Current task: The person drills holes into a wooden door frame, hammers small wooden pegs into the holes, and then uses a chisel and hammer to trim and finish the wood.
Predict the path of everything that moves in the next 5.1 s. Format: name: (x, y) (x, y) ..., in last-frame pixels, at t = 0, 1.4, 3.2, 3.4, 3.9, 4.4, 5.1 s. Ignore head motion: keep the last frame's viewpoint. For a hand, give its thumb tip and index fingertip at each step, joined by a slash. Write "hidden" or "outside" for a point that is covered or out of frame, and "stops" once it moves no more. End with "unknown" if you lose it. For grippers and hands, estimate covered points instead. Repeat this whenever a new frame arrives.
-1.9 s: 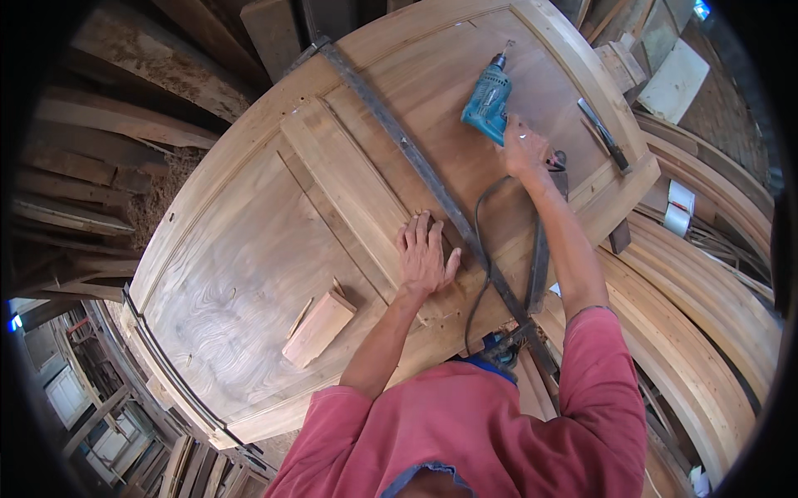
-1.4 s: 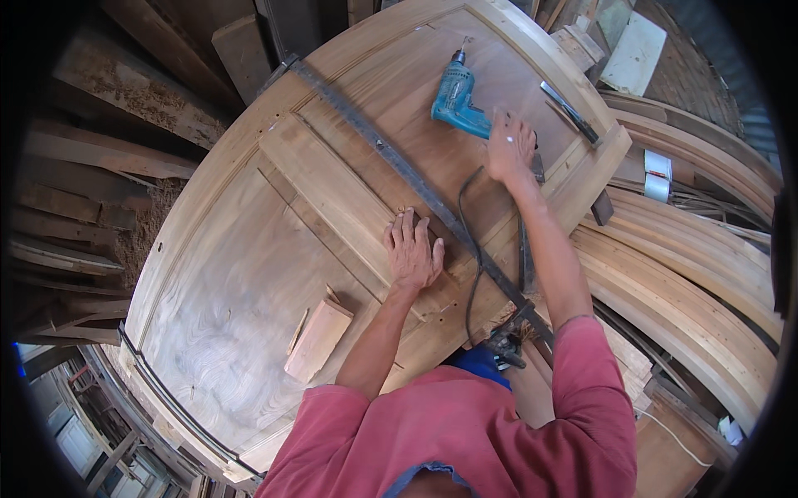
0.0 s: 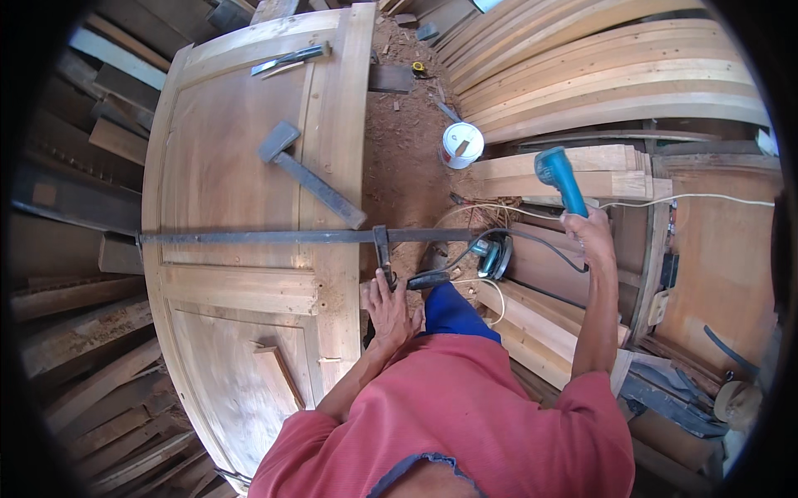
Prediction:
teal electric drill: (560, 177) (439, 204) hidden hidden hidden hidden (390, 323)
square-headed hammer: (303, 172) (303, 172) (303, 172) (303, 172) (303, 172) (299, 181) (345, 308)
thin wooden peg: (282, 70) (282, 70) (324, 165) (338, 246) (332, 340) (299, 285) (320, 282)
left hand: (418, 307)/(402, 277) (335, 294)/(327, 293) (352, 276)/(341, 273) (360, 287)/(343, 278) (348, 339)/(340, 330) (313, 279)/(308, 273) (329, 282)/(323, 271)
right hand: (563, 217)/(564, 213) (458, 215)/(457, 208) (319, 158)/(323, 153) (360, 234)/(363, 231) (323, 261)/(320, 237) (313, 202)/(322, 201) (343, 319)/(341, 301)

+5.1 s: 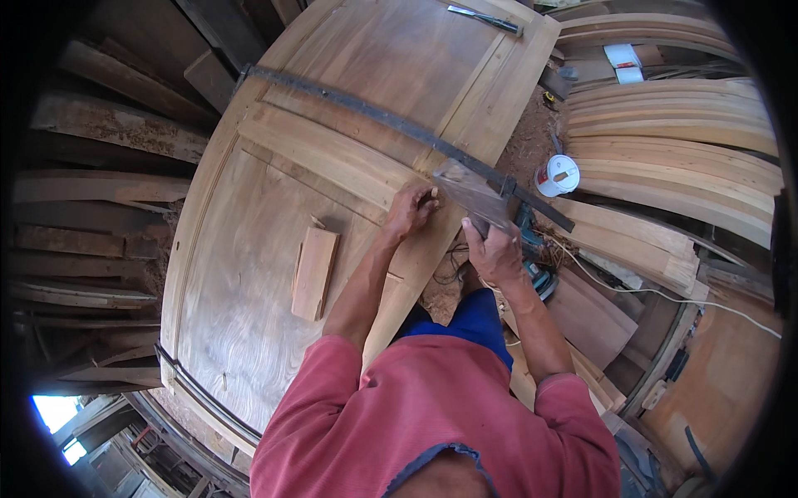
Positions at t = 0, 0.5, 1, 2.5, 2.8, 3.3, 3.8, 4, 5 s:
square-headed hammer: (479, 212) (475, 217) (473, 214) (489, 213) (479, 215) (460, 280) (387, 273) (369, 283) (378, 285)
wooden block: (315, 273) (315, 273) (315, 273) (315, 273) (315, 273) (319, 260) (265, 296) stops
left hand: (433, 203)/(433, 191) (436, 200)/(436, 193) (436, 199)/(435, 194) (435, 199)/(434, 194) (429, 203)/(430, 190) (332, 285)/(299, 258) (289, 311)/(254, 295) (311, 280)/(281, 260) (408, 231)/(414, 202)
right hand: (468, 222)/(480, 204) (464, 228)/(477, 213) (463, 223)/(480, 206) (462, 219)/(478, 210) (469, 232)/(482, 232) (451, 294)/(456, 293) (383, 293)/(395, 290) (366, 302)/(380, 296) (434, 289)/(437, 283)

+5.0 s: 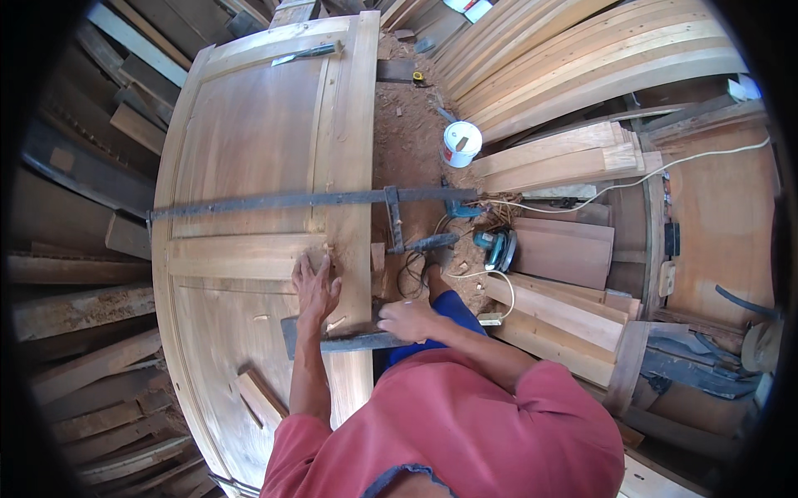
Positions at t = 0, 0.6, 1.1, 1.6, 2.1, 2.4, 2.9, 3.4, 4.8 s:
square-headed hammer: (337, 341) (330, 348) (330, 348) (330, 348) (330, 348) (330, 348) (330, 348) (330, 348) (557, 193)
wood chisel: (307, 54) (307, 54) (307, 54) (307, 54) (307, 54) (307, 54) (344, 74) (319, 278) (351, 196)
left hand: (337, 282)/(327, 255) (309, 292)/(305, 268) (340, 158)/(323, 136) (356, 154)/(333, 135) (357, 146)/(332, 133) (363, 144)/(337, 133) (367, 155)/(351, 145) (326, 287)/(332, 257) (375, 190)/(367, 192)
right hand: (383, 320)/(385, 312) (472, 271)/(473, 271) (501, 251)/(499, 258) (489, 260)/(488, 264) (381, 73)/(383, 49) (340, 61)/(338, 42) (380, 86)/(387, 97) (340, 282)/(342, 265) (523, 202)/(532, 190)

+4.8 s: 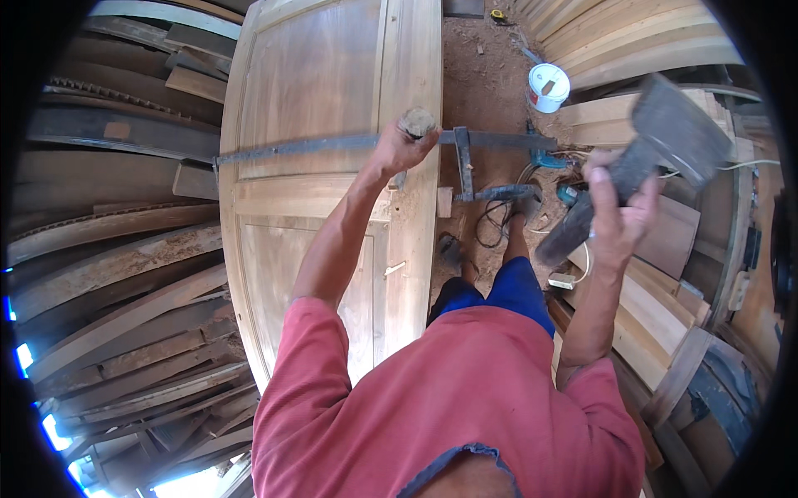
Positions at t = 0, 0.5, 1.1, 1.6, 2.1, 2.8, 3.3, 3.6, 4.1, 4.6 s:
square-headed hammer: (638, 162) (512, 156) (558, 211) (496, 173) (222, 175) (235, 196) (276, 180) (257, 194) (274, 187) (269, 190)
wood chisel: (410, 139) (418, 150) (447, 182) (350, 159) (341, 191) stops
left hand: (439, 133)/(431, 135) (449, 155)/(440, 142) (482, 190)/(486, 170) (349, 134)/(347, 133) (327, 175)/(324, 179) (335, 177)/(334, 181) stops
right hand: (598, 165)/(611, 152) (496, 171)/(506, 154) (547, 194)/(548, 201) (489, 182)/(497, 178) (252, 175)/(246, 160) (255, 196)/(255, 185) (285, 195)/(282, 185) (264, 201)/(261, 189) (278, 192)/(280, 185) (272, 195)/(275, 188)

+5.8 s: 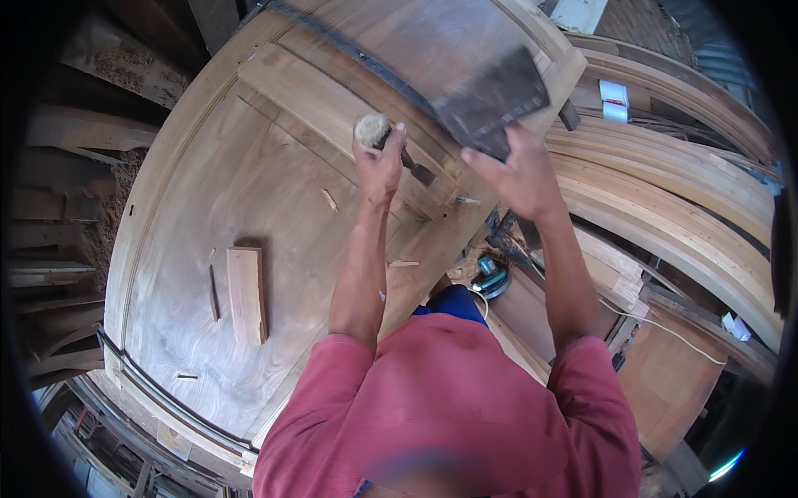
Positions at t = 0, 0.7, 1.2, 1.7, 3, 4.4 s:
square-headed hammer: (501, 134) (595, 297) (561, 269) (544, 255) (496, 225) (469, 211)
wood chisel: (399, 154) (506, 195) (500, 207) (500, 213) (349, 272) (352, 263)
left hand: (400, 125)/(391, 129) (543, 217)/(535, 207) (522, 235)/(522, 222) (517, 237)/(520, 227) (404, 279)/(392, 253) (413, 260)/(404, 255)
right hand: (471, 151)/(479, 127) (588, 283)/(588, 283) (551, 254)/(546, 254) (533, 249)/(530, 253) (482, 232)/(486, 223) (465, 202)/(476, 195)

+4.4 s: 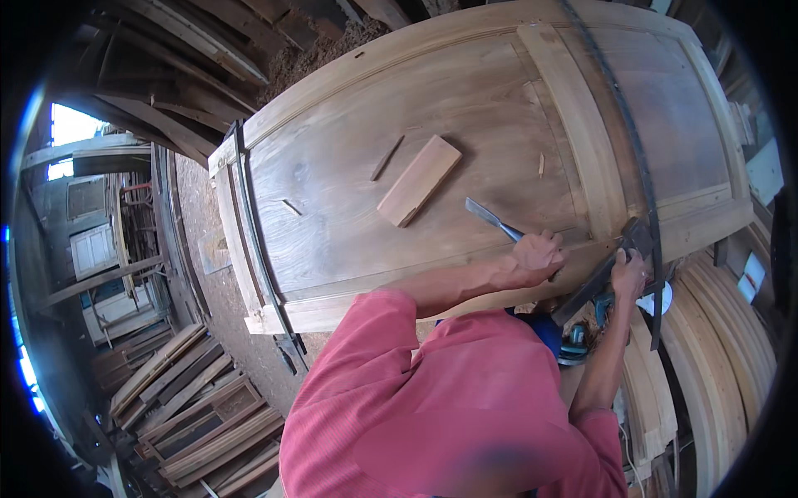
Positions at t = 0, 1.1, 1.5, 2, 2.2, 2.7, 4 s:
square-headed hammer: (617, 261) (616, 263) (616, 263) (616, 263) (616, 263) (616, 263) (634, 116)
wood chisel: (509, 230) (530, 207) stops
thin wooden peg: (388, 157) (385, 147) (450, 153) (570, 158) (619, 183) (582, 191) (515, 12)
short wooden peg offcut: (541, 163) (556, 208) (594, 253) (634, 356) (640, 381) hidden hidden
left hand: (559, 263)/(554, 254) (384, 161)/(379, 147) (443, 139)/(449, 134) (552, 159)/(548, 159) (596, 181)/(592, 179) (572, 175)/(569, 163) (513, 20)/(507, 15)
right hand: (620, 252)/(629, 254) (547, 217)/(557, 204) (604, 244)/(603, 236) (599, 368)/(594, 369) (635, 370)/(632, 372) (608, 290)/(609, 290) (610, 122)/(619, 114)

